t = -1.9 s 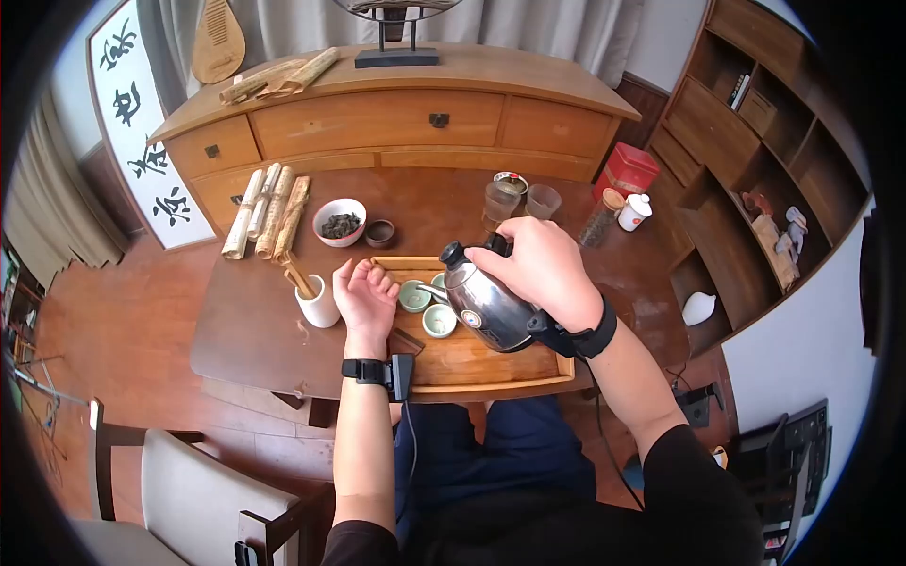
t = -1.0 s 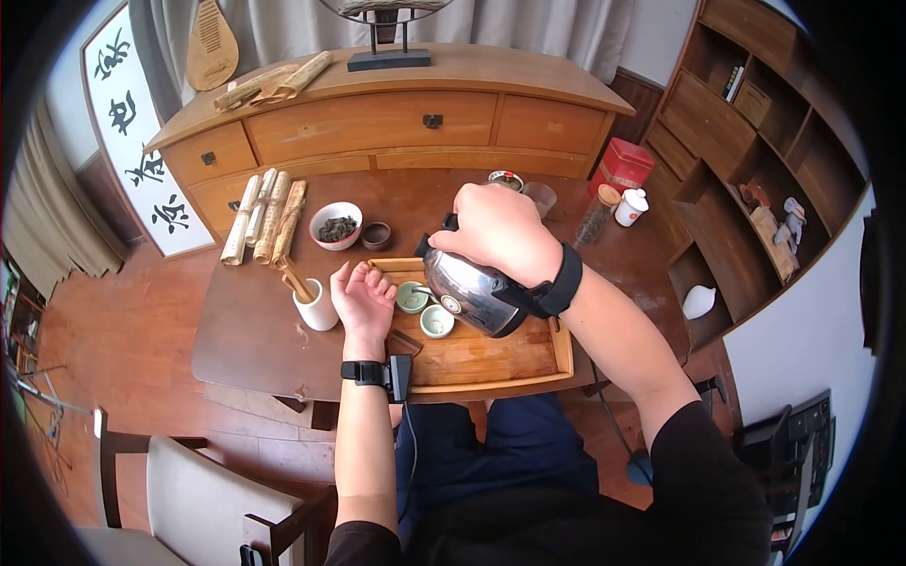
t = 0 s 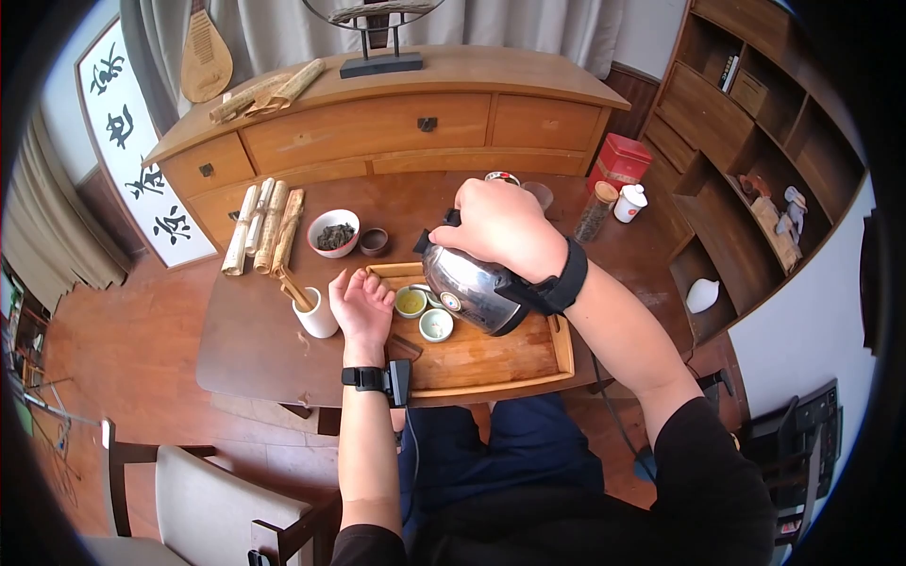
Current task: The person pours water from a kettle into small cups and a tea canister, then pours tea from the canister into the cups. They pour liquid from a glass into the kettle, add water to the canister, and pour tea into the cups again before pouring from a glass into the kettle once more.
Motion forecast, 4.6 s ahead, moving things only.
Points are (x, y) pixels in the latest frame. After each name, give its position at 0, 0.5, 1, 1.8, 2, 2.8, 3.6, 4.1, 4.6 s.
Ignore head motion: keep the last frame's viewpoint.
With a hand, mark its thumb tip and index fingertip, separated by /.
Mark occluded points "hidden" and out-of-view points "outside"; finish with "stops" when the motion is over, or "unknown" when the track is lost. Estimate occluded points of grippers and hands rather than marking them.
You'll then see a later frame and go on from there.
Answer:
steel gooseneck kettle: (474, 287) (499, 298) (503, 300) (498, 291) (500, 293) (512, 326) (507, 321) stops
right hand: (448, 236)/(477, 229) (487, 250)/(515, 243) (476, 247)/(507, 245) (471, 233)/(495, 230) (476, 237)/(501, 233) (484, 276)/(513, 268) (479, 271)/(503, 260) (480, 264)/(503, 253) (483, 258)/(508, 253)

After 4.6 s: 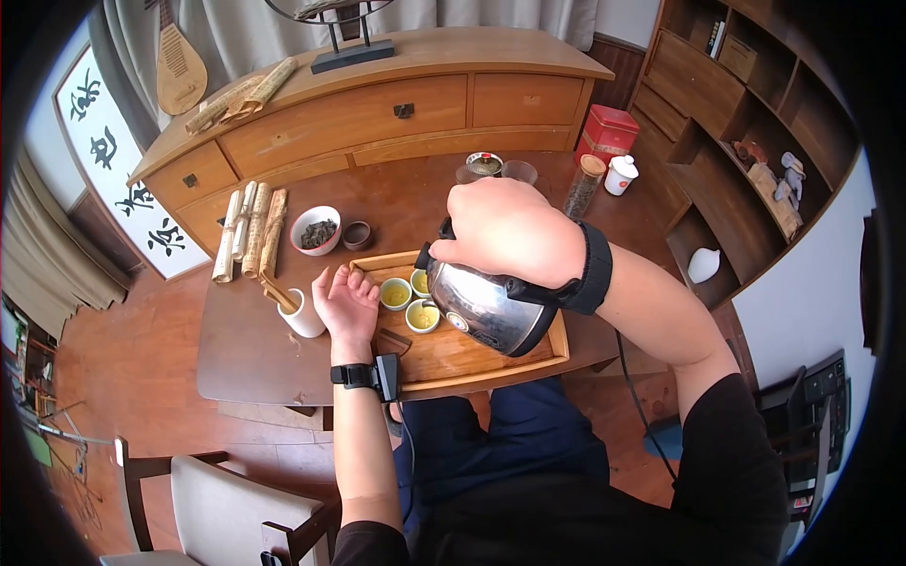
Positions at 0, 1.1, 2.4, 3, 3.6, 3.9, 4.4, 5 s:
steel gooseneck kettle: (486, 304) (627, 277) (616, 262) stops
right hand: (453, 248)/(481, 240) (680, 259)/(672, 262) (655, 251)/(672, 244) (514, 295)/(515, 302) (521, 300)/(526, 303) (525, 298)/(533, 305) stops

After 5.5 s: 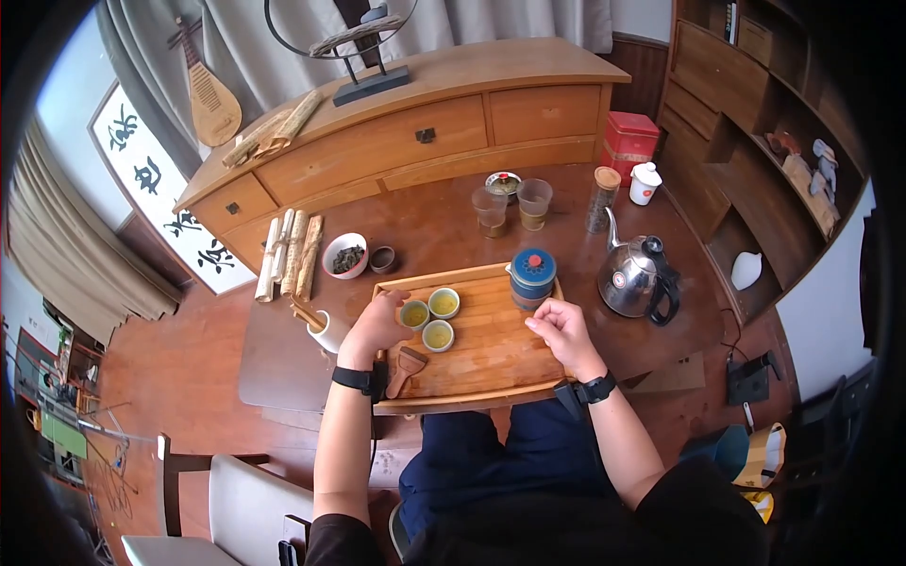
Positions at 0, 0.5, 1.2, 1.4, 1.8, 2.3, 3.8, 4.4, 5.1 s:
small celadon teacup: (415, 314) (414, 314) hidden hidden hidden (353, 300) stops
small celadon teacup: (444, 303) (444, 303) (444, 303) (444, 303) (444, 303) (450, 297) (437, 258) stops
small celadon teacup: (437, 335) (437, 335) (437, 335) (437, 335) (437, 335) (437, 335) (433, 326) (383, 270) (435, 292)
left hand: (409, 331)/(406, 296) (418, 333)/(413, 300) (359, 288)/(347, 283) (359, 299)/(352, 291) (396, 277)/(377, 273) (458, 307)/(435, 291) (442, 345)/(427, 317) (391, 277)/(372, 262) (449, 310)/(431, 276)

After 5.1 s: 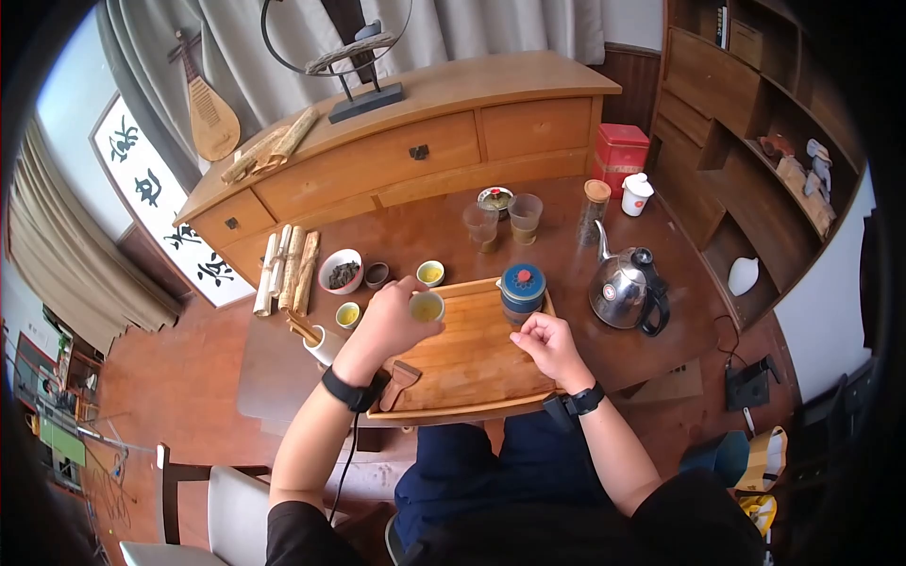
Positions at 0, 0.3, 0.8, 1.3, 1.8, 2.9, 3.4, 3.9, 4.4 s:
small celadon teacup: (426, 307) (427, 336) (445, 485) (483, 518) (461, 231) (461, 202) (440, 332) stops
left hand: (439, 325)/(421, 292) (435, 363)/(424, 318) (451, 535)/(485, 434) (487, 563)/(534, 465) (476, 257)/(468, 223) (464, 218)/(459, 188) (443, 352)/(440, 319) (358, 305)/(358, 296) (351, 314)/(360, 292)

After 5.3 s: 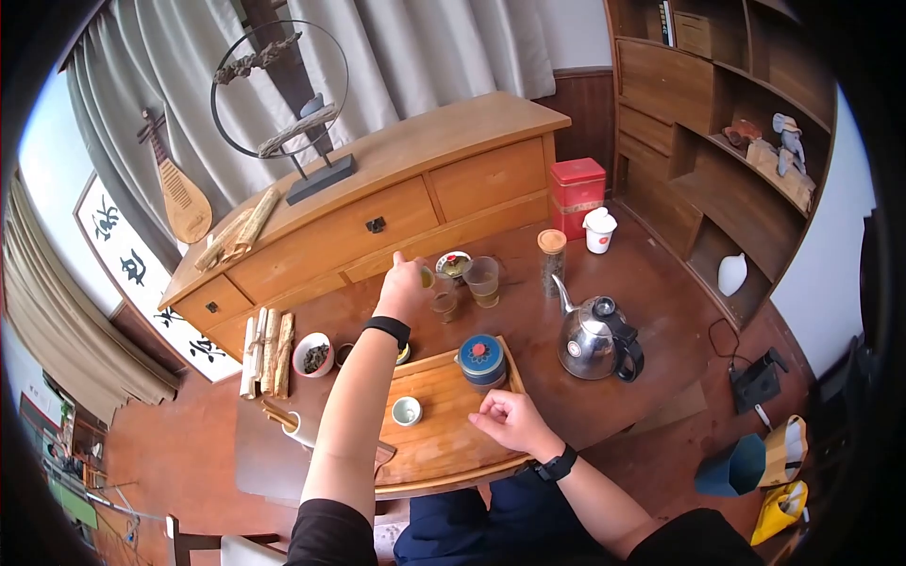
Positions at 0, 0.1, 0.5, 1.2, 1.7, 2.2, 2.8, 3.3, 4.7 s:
small celadon teacup: (423, 277) (428, 279) (427, 280) (379, 408) stops
small celadon teacup: (403, 352) (403, 352) (403, 352) (403, 352) (403, 352) (400, 346) (429, 275) (432, 273) (419, 388)
left hand: (430, 294)/(422, 267) (430, 295)/(424, 267) (423, 291)/(427, 265) (386, 426)/(377, 397) (398, 389)/(383, 365) (408, 352)/(389, 340) (437, 285)/(421, 264) (432, 287)/(431, 260) (362, 390)/(362, 411)

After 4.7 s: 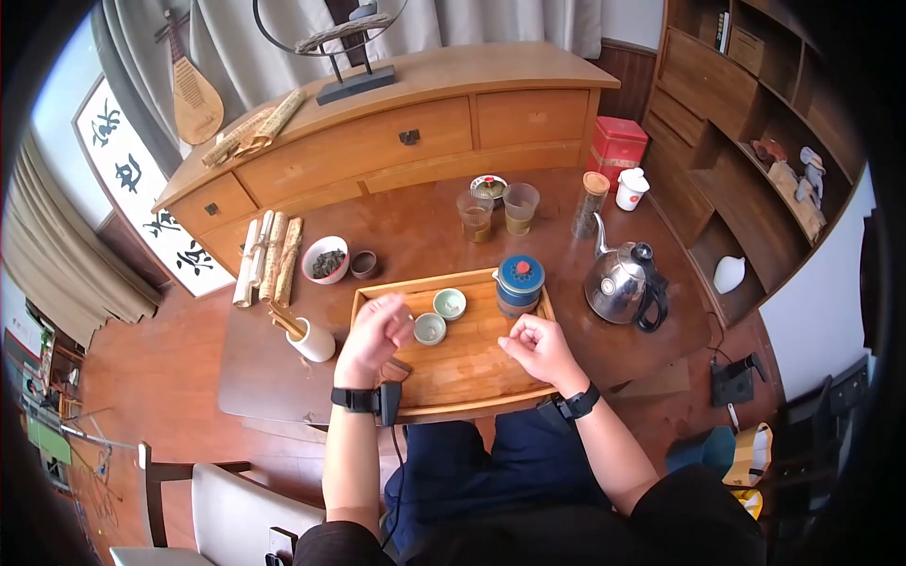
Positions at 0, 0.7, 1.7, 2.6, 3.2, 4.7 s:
steel gooseneck kettle: (623, 284) (623, 284) (623, 284) (623, 284) (625, 298) (453, 325)
left hand: (397, 294)/(393, 318) (340, 281)/(361, 294) (343, 283)/(364, 293) (340, 283)/(362, 293) (340, 284)/(363, 292) (307, 298)/(335, 298)
right hand: (501, 342)/(516, 346) (499, 344)/(514, 345) (510, 306)/(538, 238) (660, 277)/(671, 275) (666, 286)/(671, 275) (414, 284)/(453, 280)

